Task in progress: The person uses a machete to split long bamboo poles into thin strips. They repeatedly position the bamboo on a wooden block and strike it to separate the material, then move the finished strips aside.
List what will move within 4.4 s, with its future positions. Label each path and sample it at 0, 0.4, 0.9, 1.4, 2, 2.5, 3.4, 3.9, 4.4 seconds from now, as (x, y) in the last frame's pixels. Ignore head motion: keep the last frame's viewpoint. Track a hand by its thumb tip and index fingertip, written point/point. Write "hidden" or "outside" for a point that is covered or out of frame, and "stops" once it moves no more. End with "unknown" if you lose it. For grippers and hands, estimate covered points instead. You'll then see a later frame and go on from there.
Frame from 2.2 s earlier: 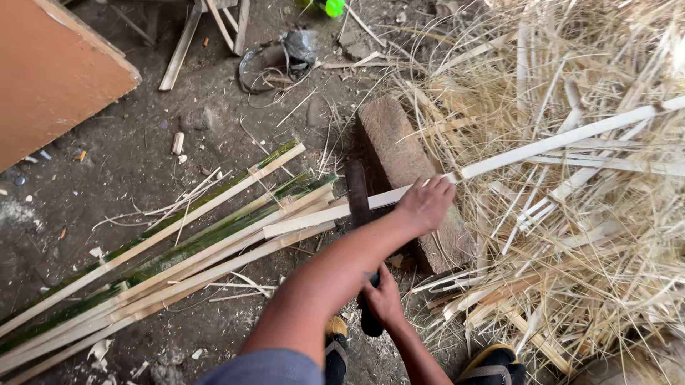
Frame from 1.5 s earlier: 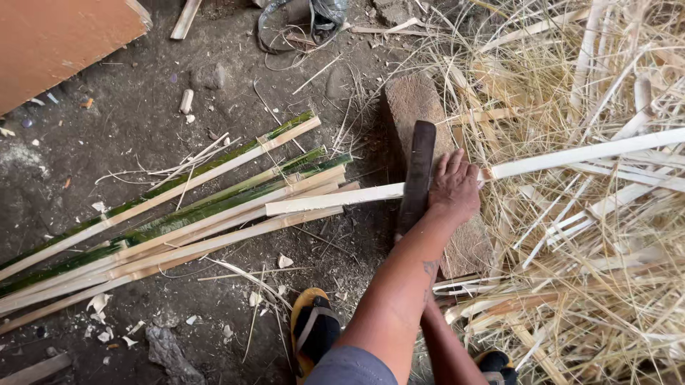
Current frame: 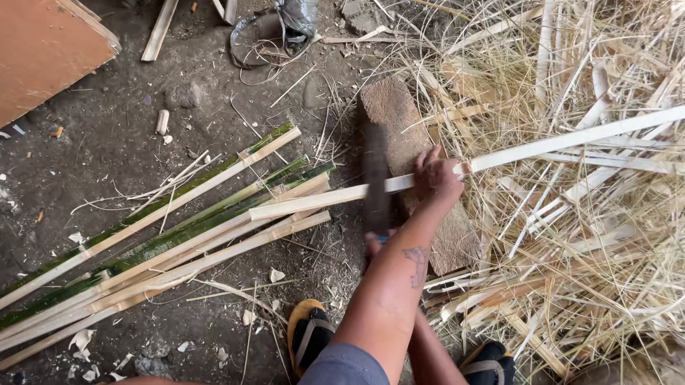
machete with dark handle and blue band: (376, 198) (376, 199) (306, 221) (303, 220) (393, 196) (256, 232) (322, 221) (285, 232) (360, 202)
long pale bamboo strip: (476, 164) (480, 166) (471, 171) (475, 159) (474, 166) (466, 161) (462, 166) (466, 158) (472, 153)
left hand: (459, 181)/(461, 172) (459, 177)/(463, 172) (459, 180)/(462, 169) (456, 175)/(463, 168) (453, 175)/(458, 171) (449, 171)/(451, 174) (442, 169)/(448, 172) (450, 162)/(453, 148) (452, 164)/(452, 163)
right hand: (364, 245)/(368, 243) (362, 249)/(373, 238) (304, 249)/(309, 250) (312, 266)/(317, 260) (365, 238)/(368, 236) (282, 278)/(284, 267) (328, 256)/(334, 257) (298, 274)/(306, 275) (361, 252)/(365, 252)

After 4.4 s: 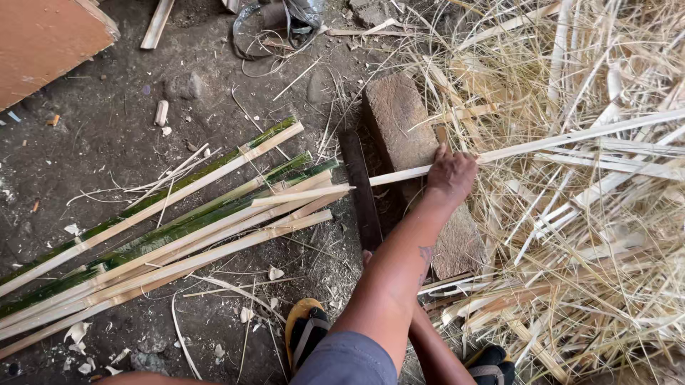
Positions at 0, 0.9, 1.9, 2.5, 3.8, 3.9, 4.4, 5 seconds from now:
machete with dark handle and blue band: (365, 209) (392, 191) (272, 226) (475, 337) (405, 305) (460, 280) (497, 269) (404, 295)
long pale bamboo strip: (482, 158) (482, 156) (487, 154) (612, 292) (583, 211) (573, 202) (561, 209) (567, 212)
left hand: (460, 168)/(459, 167) (465, 166)/(463, 172) (471, 154)/(467, 150) (474, 308)/(468, 292) (361, 267)/(355, 266) (354, 261)/(351, 261) (333, 270)/(327, 270) (333, 277)/(327, 275)
right hand: (366, 260)/(370, 259) (338, 268)/(343, 263) (285, 264)/(291, 255) (453, 352)/(452, 351) (452, 348)/(459, 347) (465, 344)/(475, 342) (499, 325)/(508, 334) (455, 345)/(452, 330)

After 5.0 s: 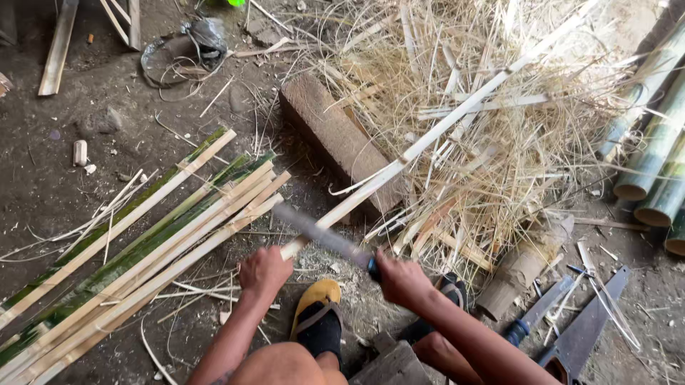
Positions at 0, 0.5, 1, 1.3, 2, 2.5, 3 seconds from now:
machete with dark handle and blue band: (345, 248) (378, 206) (412, 190) (382, 205) (354, 206) (331, 244) (378, 195)
long pale bamboo strip: (423, 144) (402, 152) (403, 149) (397, 155) (364, 167) (334, 200) (325, 199)
left hand: (279, 262)/(273, 266) (251, 273)/(244, 281) (215, 290)/(209, 294) (296, 231)/(284, 227) (300, 224)/(292, 226) (240, 269)/(239, 280) (214, 294)/(205, 299)
right hand: (394, 266)/(388, 257) (412, 250)/(411, 245) (436, 222)/(439, 215) (394, 251)/(399, 248) (381, 245)/(389, 241) (378, 251)/(372, 239) (402, 227)/(406, 223)

